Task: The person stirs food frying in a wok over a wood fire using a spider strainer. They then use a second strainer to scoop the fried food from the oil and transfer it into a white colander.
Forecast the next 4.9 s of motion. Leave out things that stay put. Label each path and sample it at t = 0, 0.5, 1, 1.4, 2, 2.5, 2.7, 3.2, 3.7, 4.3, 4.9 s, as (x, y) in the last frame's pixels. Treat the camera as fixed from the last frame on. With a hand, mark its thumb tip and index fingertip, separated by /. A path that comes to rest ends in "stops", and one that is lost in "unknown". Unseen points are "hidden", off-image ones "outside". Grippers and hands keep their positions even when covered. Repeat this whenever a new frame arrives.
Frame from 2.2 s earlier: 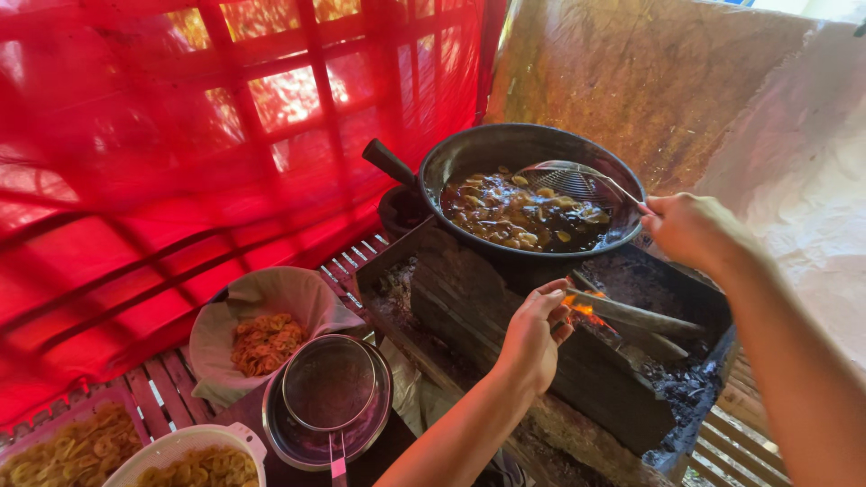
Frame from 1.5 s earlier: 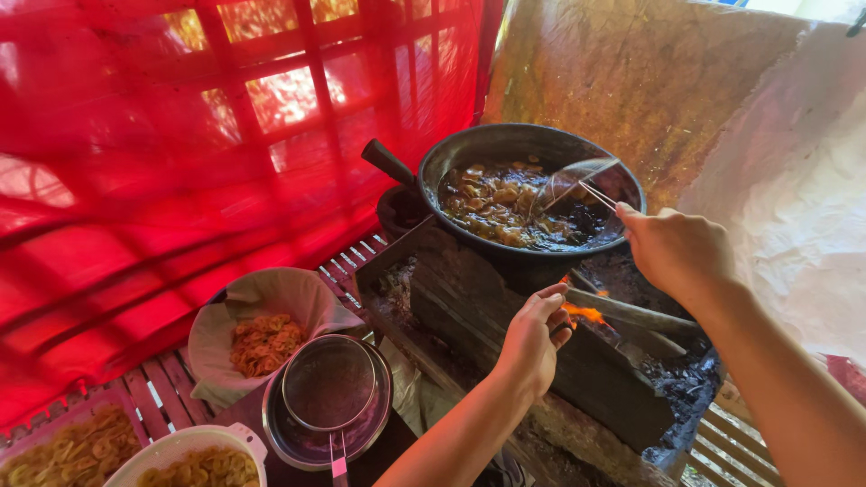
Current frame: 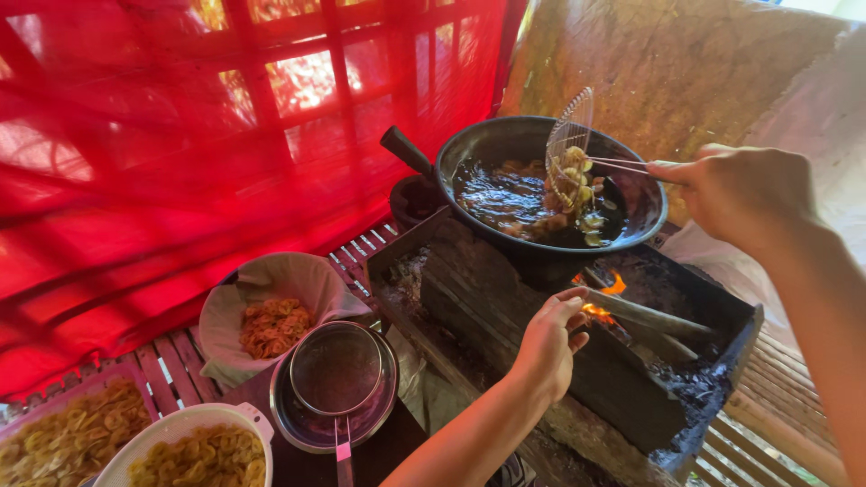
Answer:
wire spider strainer: (593, 158) (643, 186) (576, 187) (574, 169) (589, 176) (649, 191) (620, 200) (620, 161) (634, 174) (517, 153) (552, 173)
left hand: (576, 302)/(585, 293) (597, 309)/(607, 300) (579, 304)/(589, 294) (573, 301)/(582, 291) (571, 300)/(580, 290) (571, 299)/(583, 289) (574, 303)/(585, 291) (550, 288)/(557, 275) (558, 290)/(566, 278) (545, 302)/(557, 291) (541, 299)/(554, 289)
right hand: (686, 191)/(655, 175) (733, 233)/(711, 211) (630, 240)/(633, 215) (622, 222)/(627, 198) (620, 221)/(620, 200) (721, 266)/(718, 236) (665, 254)/(661, 234) (668, 203)/(671, 187) (670, 214)/(671, 207) (570, 188)/(552, 176) (619, 204)/(599, 201)

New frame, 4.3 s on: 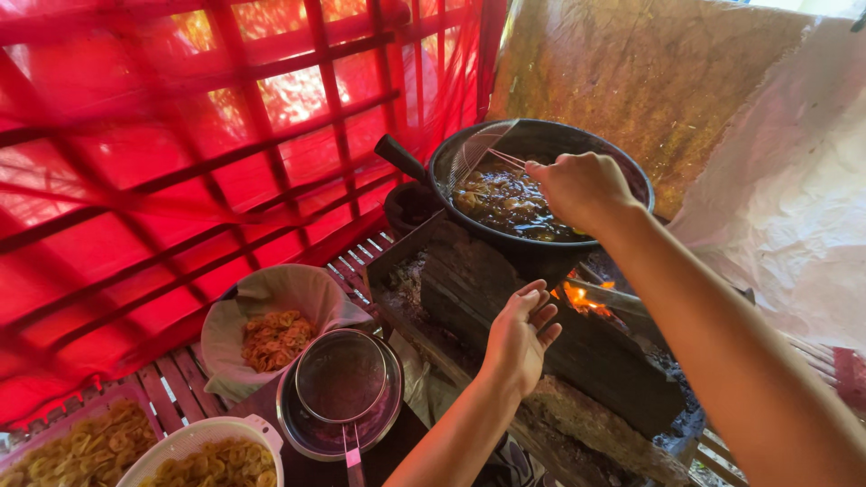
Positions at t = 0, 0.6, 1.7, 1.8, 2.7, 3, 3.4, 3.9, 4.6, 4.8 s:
wire spider strainer: (492, 152) (528, 169) (522, 175) (518, 168) (529, 162) (527, 160) (538, 163) (543, 166) stops
long dark firewood stick: (618, 299) (618, 299) (618, 299) (623, 298) (610, 290) (624, 282) (649, 284) (653, 300) (628, 301) (638, 298)
left hand: (530, 295)/(541, 283) (526, 292)/(538, 281) (519, 195)/(525, 207) (511, 187)/(519, 204) (523, 182)/(533, 201) (521, 184)/(531, 202) (536, 192)/(545, 201) (542, 194)/(549, 207) stops
right hand: (545, 182)/(528, 172) (593, 194)/(575, 193) (673, 325)/(670, 314) (666, 326)/(670, 316) (630, 316)/(637, 304) (635, 308)/(635, 298) (676, 312)/(681, 299) (684, 343)/(688, 331) (602, 365)/(606, 354) (603, 357)/(611, 349)

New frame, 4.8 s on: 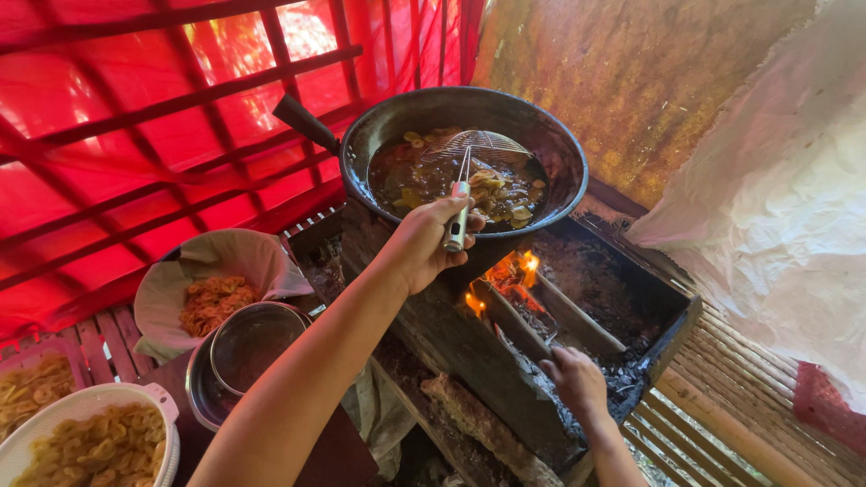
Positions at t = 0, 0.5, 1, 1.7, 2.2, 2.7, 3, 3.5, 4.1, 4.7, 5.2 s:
wire spider strainer: (468, 160) (465, 160) (463, 159) (467, 166) (462, 169) (465, 159) (471, 162) (473, 164) (478, 169) (457, 131) (474, 149)
long dark firewood stick: (514, 325) (542, 343) stops
flat gray firewood stick: (574, 314) (554, 301) (563, 287) (529, 310) (516, 311) (532, 308) (522, 310) (532, 312) stops
left hand: (460, 194)/(471, 207) (457, 197)/(468, 208) (454, 195)/(467, 210) (462, 209)/(473, 218) (451, 212)/(464, 223) (459, 203)/(470, 213) (462, 205)/(474, 214) (463, 204)/(474, 217) (466, 210)/(480, 223) (444, 170)/(463, 175) (470, 169)/(501, 181)
right hand: (544, 360)/(555, 351) (579, 332)/(590, 315) (596, 325)/(604, 311) (559, 346)/(559, 348) (537, 331)/(538, 338) (559, 361)/(568, 335) (543, 370)/(551, 353) (546, 369)/(557, 351) (593, 339)/(580, 320) (608, 383)/(603, 367) (458, 228)/(474, 199)

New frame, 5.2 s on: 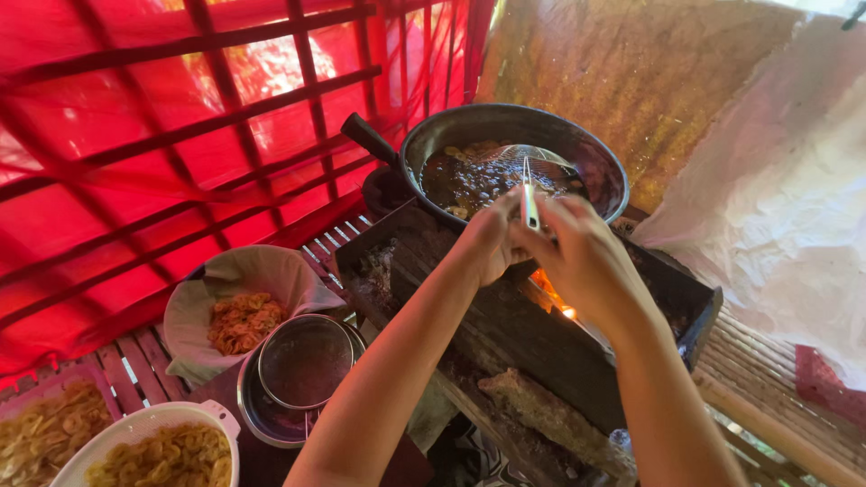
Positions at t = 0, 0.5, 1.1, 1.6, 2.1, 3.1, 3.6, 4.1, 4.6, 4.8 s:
wire spider strainer: (526, 170) (525, 168) (494, 149) (530, 171) (532, 194) (524, 178) (533, 150) (549, 166) (540, 203) (534, 186)
left hand: (515, 189)/(542, 199) (443, 201)/(464, 205) (407, 217)/(424, 216) (430, 216)/(448, 216) (436, 220)/(455, 218) (459, 222)/(475, 218) (452, 235)/(467, 232) (461, 237)/(472, 232) (464, 244)/(477, 242) (457, 247)/(469, 242)
right hand: (528, 241)/(535, 215) (559, 200)/(561, 201) (509, 186)/(524, 185) (589, 200)/(613, 194) (581, 232)/(604, 229) (561, 219)/(581, 217) (547, 191)/(563, 192) (592, 202)/(615, 211) (566, 233)/(589, 238) (559, 227)/(576, 213)

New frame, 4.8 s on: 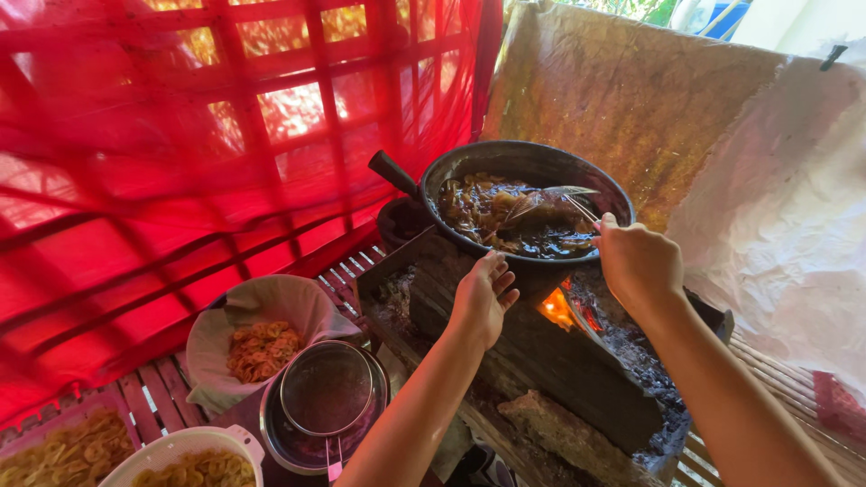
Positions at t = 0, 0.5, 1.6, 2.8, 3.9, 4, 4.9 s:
wire spider strainer: (568, 199) (551, 163) (583, 186) (566, 157) (620, 212) (595, 222) (489, 168)
left hand: (492, 256)/(502, 253) (451, 265)/(465, 263) (469, 265)/(485, 264) (458, 261)/(464, 258) (471, 265)/(477, 261) (474, 268)/(481, 263) (350, 455)/(331, 445)
right hand: (594, 238)/(609, 226) (581, 205)/(595, 192) (639, 236)/(653, 232) (596, 204)/(611, 195) (689, 263)/(702, 249) (654, 266)/(677, 271) (530, 215)/(534, 197)

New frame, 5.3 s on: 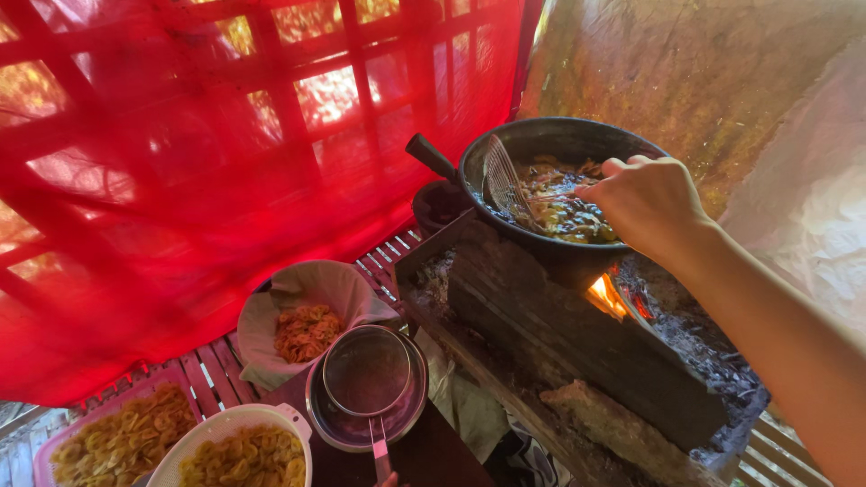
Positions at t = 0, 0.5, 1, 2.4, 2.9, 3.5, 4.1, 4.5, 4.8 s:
wire spider strainer: (521, 187) (615, 173) (661, 192) (634, 178) (605, 182) (633, 192) (582, 140) (577, 166) (675, 166)
round mesh strainer with gray handle: (371, 395) (359, 363) (404, 230) (510, 145) (508, 151) (493, 151) (492, 140) (493, 141) (509, 149)
left hand: (399, 447)/(385, 442) (387, 451)/(382, 445) (385, 377)/(399, 354) (491, 218)/(506, 225) (488, 222)/(502, 227) (482, 221)/(497, 226) (483, 210)/(499, 218) (485, 209)/(499, 217) (493, 218)/(509, 221)
right hand: (603, 201)/(583, 197) (723, 202)/(697, 185) (730, 239)/(736, 239) (672, 216)/(682, 225) (653, 216)/(665, 222) (683, 235)/(690, 238) (607, 175)/(612, 179) (626, 204)/(629, 199) (761, 215)/(761, 189)

